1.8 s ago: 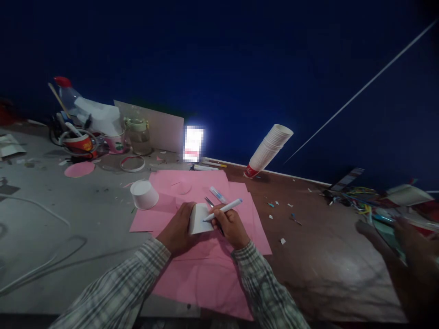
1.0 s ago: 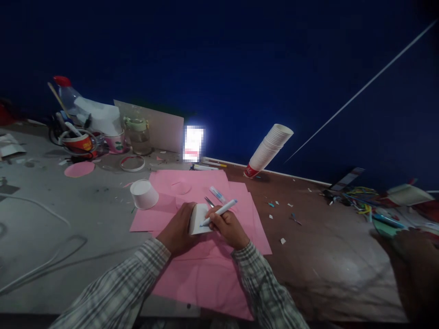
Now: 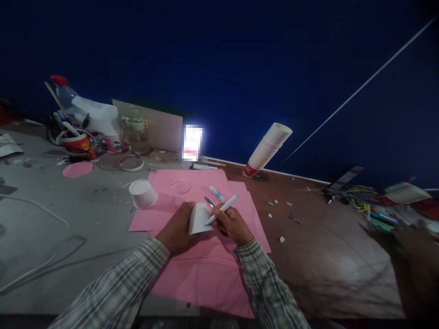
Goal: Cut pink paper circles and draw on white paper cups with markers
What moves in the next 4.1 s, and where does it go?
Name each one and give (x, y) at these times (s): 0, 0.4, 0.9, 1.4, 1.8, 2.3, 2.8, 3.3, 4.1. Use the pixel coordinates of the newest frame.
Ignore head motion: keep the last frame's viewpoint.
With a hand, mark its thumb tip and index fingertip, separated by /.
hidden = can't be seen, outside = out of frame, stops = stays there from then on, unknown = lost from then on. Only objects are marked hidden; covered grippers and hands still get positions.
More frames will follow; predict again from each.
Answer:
white marker with blue ends: (222, 209) (224, 211) (225, 209) (222, 212) (221, 212) (223, 211) (217, 216) (218, 215) (240, 202)
left hand: (210, 233)/(203, 209) (209, 235)/(201, 209) (209, 234)/(201, 208) (209, 235)/(201, 209) (208, 235)/(202, 210) (209, 235)/(202, 210) (205, 232)/(201, 212) (199, 232)/(201, 210) (209, 236)/(201, 207)
right hand: (213, 210)/(211, 219) (214, 209)/(213, 219) (215, 209)/(214, 219) (213, 211)/(214, 220) (213, 211)/(212, 220) (211, 212)/(211, 221) (206, 217)/(207, 224) (204, 218)/(205, 224) (232, 197)/(225, 195)

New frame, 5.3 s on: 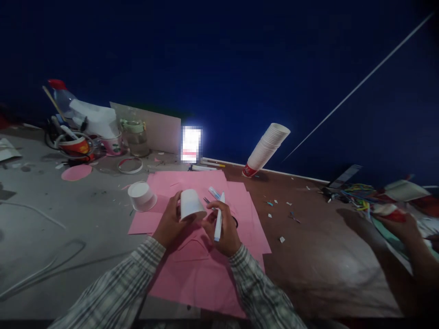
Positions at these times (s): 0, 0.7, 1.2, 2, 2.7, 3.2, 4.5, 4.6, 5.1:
white paper cup: (192, 206) (200, 222) (210, 210) (204, 206) stops
white marker with blue ends: (219, 218) (220, 213) (228, 212) (233, 212) (226, 221) (220, 222) (177, 188) (176, 191) (178, 199)
blue marker cap: hidden hidden hidden (185, 211) (190, 219) (192, 219) (160, 197) (161, 200) (171, 206)
left hand: (196, 212)/(185, 191) (200, 228)/(198, 202) (184, 221)/(181, 223) (186, 210)/(190, 212) (190, 215)/(187, 219) (193, 216)/(190, 220) (165, 192)/(163, 195) (167, 196)/(165, 196) (174, 205)/(173, 205)
right hand: (204, 221)/(208, 206) (206, 215)/(212, 200) (215, 211)/(223, 197) (218, 209)/(223, 194) (217, 217)/(212, 221) (208, 221)/(204, 220) (229, 199)/(228, 193) (228, 199)/(226, 194) (223, 202)/(221, 198)

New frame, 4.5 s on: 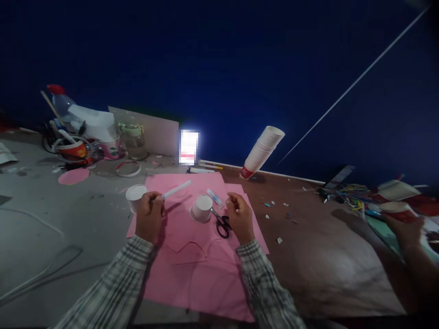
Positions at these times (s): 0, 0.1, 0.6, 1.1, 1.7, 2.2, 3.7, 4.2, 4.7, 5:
white paper cup: (202, 208) (202, 208) (202, 208) (202, 208) (202, 210) (198, 218) (181, 213) (186, 215) (191, 216) (190, 216)
white marker with blue ends: (174, 190) (175, 192) (179, 199) stops
blue marker cap: (158, 199) (159, 202) (169, 208) stops
left hand: (163, 195)/(161, 197) (165, 198)/(163, 199) (172, 207)/(171, 208) (174, 211)/(177, 210) (199, 227)/(195, 202) (196, 222)/(194, 201) (173, 211)/(182, 197) unknown
right hand: (227, 201)/(225, 195) (226, 201)/(224, 196) (220, 204)/(219, 200) (220, 209)/(216, 195) (201, 212)/(208, 191) (196, 219)/(201, 198) (224, 192)/(219, 190) (215, 174)/(212, 173) (198, 173)/(199, 169) (206, 170)/(205, 168)

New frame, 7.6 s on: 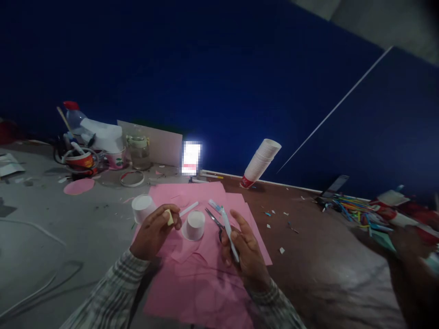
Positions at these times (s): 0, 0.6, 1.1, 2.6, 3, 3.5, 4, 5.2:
white marker with green end: (230, 235) (228, 228) (224, 229) (229, 241) (231, 238) stops
left hand: (170, 210)/(176, 211) (192, 238)/(188, 212) unknown
right hand: (231, 230)/(225, 216) (226, 224)/(227, 219) (216, 229)/(219, 221) (215, 234)/(210, 232) (218, 232)/(213, 230) (217, 232)/(212, 233) (214, 232)/(210, 235) (218, 229)/(214, 234)

